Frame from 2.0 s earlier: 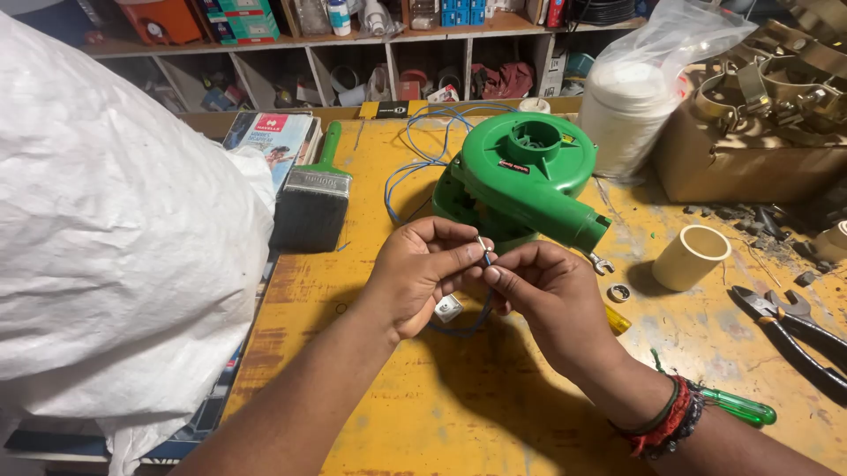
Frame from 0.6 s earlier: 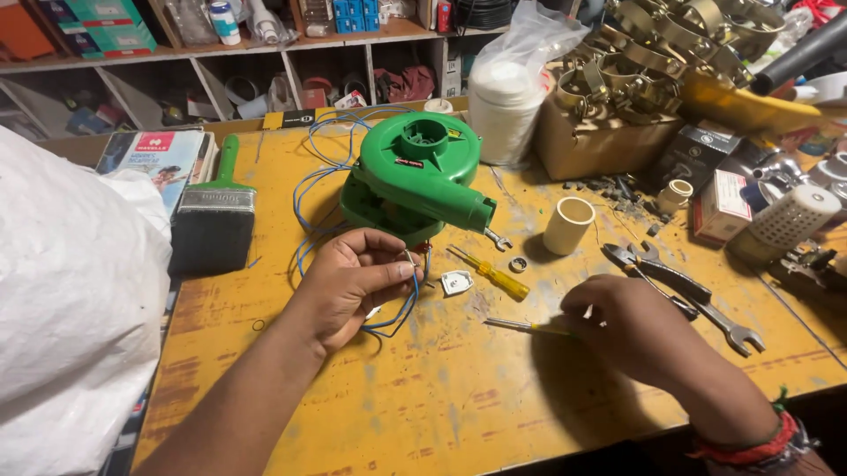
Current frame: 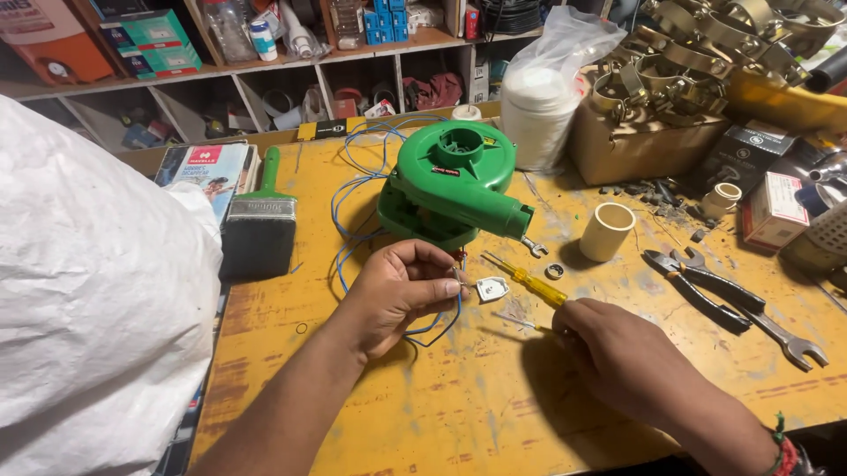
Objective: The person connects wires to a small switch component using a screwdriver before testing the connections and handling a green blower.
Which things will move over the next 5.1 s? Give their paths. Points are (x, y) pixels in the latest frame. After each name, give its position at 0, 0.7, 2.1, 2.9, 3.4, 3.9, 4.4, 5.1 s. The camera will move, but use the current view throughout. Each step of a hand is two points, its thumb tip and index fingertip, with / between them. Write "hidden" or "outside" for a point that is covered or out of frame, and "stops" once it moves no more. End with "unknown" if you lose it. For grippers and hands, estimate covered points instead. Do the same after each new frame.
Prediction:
blue wire with metal pin terminal: (458, 299) (449, 300) (451, 272) (452, 270) (457, 273) (464, 281) (459, 272) (453, 280)
small yellow screwdriver: (529, 280) (529, 303) (493, 248) (494, 247) (489, 244) (491, 244) (493, 242) (489, 235)
green-handled screwdriver with yellow-sleeved shaft: (562, 333) (589, 346) (589, 346) hidden hidden hidden hidden hidden
left hand: (452, 284)/(448, 264) (442, 283)/(439, 264) (434, 258)/(430, 247) (445, 267)/(446, 251) (449, 270)/(450, 258) (459, 291)/(459, 276) (457, 280)/(459, 270) (446, 264)/(449, 263)
right hand: (565, 342)/(564, 330) (549, 307)/(528, 275) (459, 289)/(456, 287) (461, 290)/(457, 283) (466, 290)/(460, 283) (463, 294)/(463, 288) (468, 288)/(464, 281) (464, 284)/(467, 260)

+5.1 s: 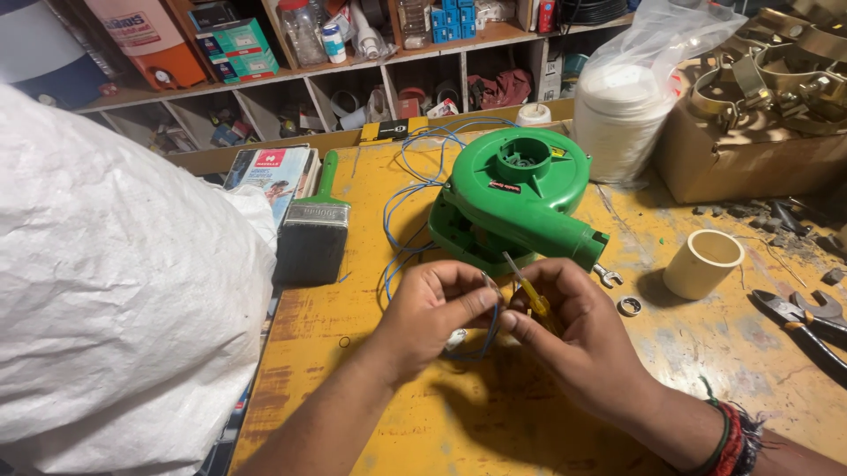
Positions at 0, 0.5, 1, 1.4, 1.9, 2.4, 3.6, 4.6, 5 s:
blue wire with metal pin terminal: (496, 312) (445, 305) (450, 309) (448, 312) (455, 313) (455, 313) (454, 311) (446, 310) (447, 313)
small yellow screwdriver: (532, 295) (533, 306) (529, 307) (531, 309) (530, 318) (516, 312) (512, 304) (533, 307) (514, 304)
left hand: (490, 293)/(493, 291) (459, 284)/(461, 279) (464, 289)/(466, 284) (464, 291)/(466, 284) (467, 297)/(469, 288) (467, 297)/(469, 288) (462, 292)/(466, 284) stops
right hand: (508, 319)/(514, 292) (524, 314)/(518, 292) (525, 319)/(515, 294) (526, 321)/(514, 299) (513, 332)/(517, 309) (511, 329)/(523, 317) (519, 309)/(514, 306) (530, 326)/(519, 300) (527, 312)/(519, 302)

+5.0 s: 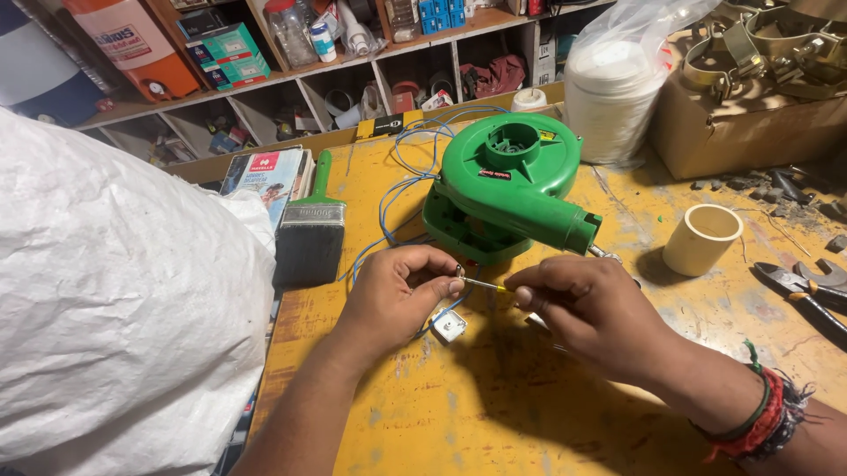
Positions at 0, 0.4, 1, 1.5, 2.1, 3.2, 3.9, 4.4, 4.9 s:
blue wire with metal pin terminal: (442, 304) (439, 299) (443, 300) (445, 302) (445, 303) (446, 303) (432, 302) (453, 313) (490, 326)
small yellow screwdriver: (508, 291) (525, 290) (506, 287) (504, 288) (503, 288) (508, 288) (530, 342) (540, 338) (540, 338)
green-handled screwdriver with yellow-sleeved shaft: hidden hidden hidden hidden hidden hidden (647, 387) (621, 328) (642, 168)
left hand: (455, 284)/(458, 275) (454, 277)/(457, 269) (458, 280)/(460, 271) (458, 284)/(458, 275) (459, 285)/(459, 275) (457, 284)/(456, 274) (450, 276)/(452, 258) (469, 311)/(470, 301) (495, 343)/(498, 331)
right hand: (522, 298)/(513, 289) (522, 300)/(521, 284) (525, 308)/(520, 291) (526, 307)/(521, 295) (525, 306)/(523, 297) (523, 298)/(519, 291) (585, 333)/(575, 327) (633, 332)/(618, 313) (651, 157)/(651, 162)

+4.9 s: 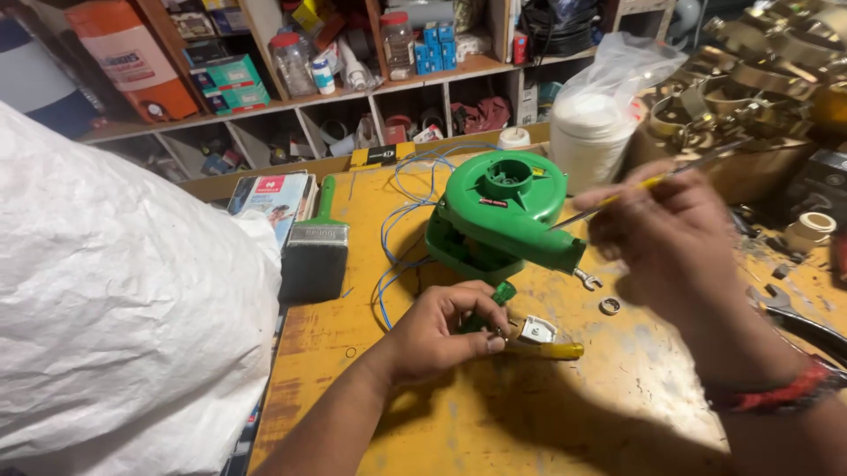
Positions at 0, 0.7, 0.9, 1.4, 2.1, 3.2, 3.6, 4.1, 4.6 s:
blue wire with metal pin terminal: (492, 333) (498, 347) (507, 354) (501, 363) (476, 315) (427, 302) stops
green-handled screwdriver with yellow-sleeved shaft: (622, 197) (554, 293) (541, 305) (532, 319) (571, 244) (513, 286) stops
left hand: (497, 349)/(500, 338) (493, 357)/(500, 345) (502, 361)/(510, 352) (499, 380)/(502, 369) (474, 313)/(475, 304) (429, 274)/(439, 253) stops
right hand: (629, 189)/(629, 193) (583, 297)/(584, 287) (564, 311)/(564, 304) (568, 329)/(556, 326) (563, 255)/(554, 242) (538, 307)/(520, 285) stops

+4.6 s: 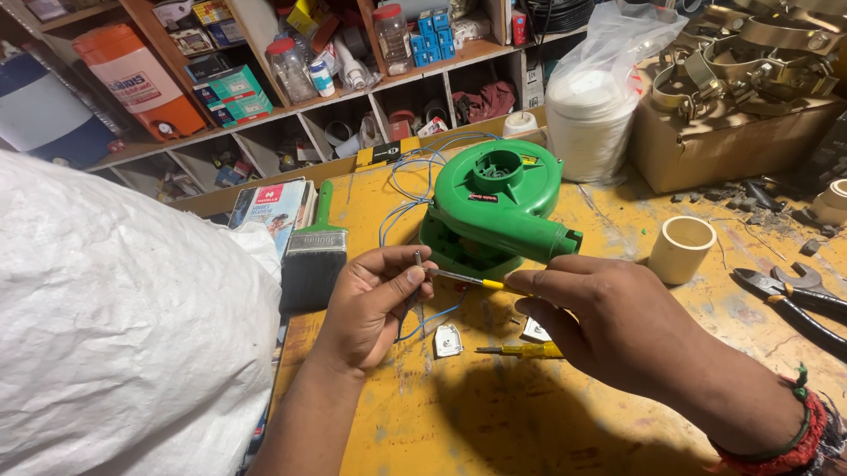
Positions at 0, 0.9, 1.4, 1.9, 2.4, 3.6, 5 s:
right hand: (530, 311)/(509, 284) (525, 310)/(509, 292) (516, 332)/(483, 291) (529, 324)/(494, 300) (517, 311)/(494, 299) (517, 308)/(500, 297) (514, 317)/(496, 300)

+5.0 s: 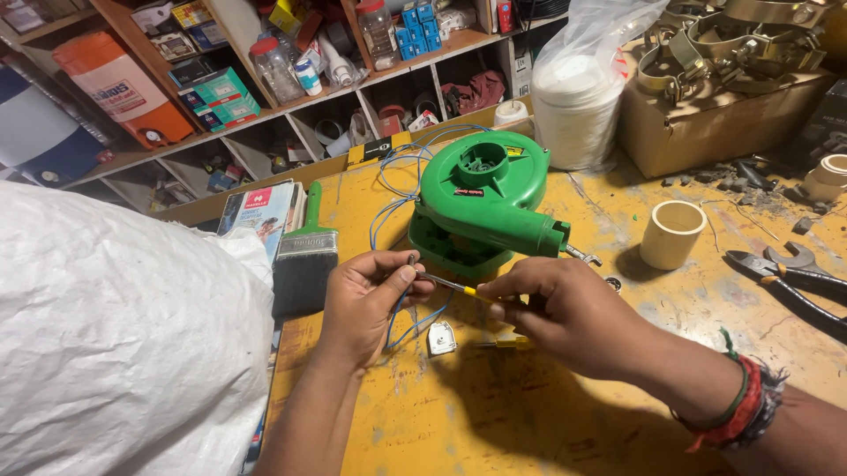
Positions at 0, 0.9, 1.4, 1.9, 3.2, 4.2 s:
left hand: (409, 271)/(416, 259) (391, 261)/(401, 248) (396, 264)/(407, 252) (403, 265)/(410, 255) (412, 271)/(418, 261) (389, 260)/(398, 238)
right hand: (501, 312)/(482, 296) (503, 308)/(480, 280) (506, 306)/(478, 287) (498, 303)/(486, 294) (493, 315)/(479, 303) (499, 287)/(477, 295)

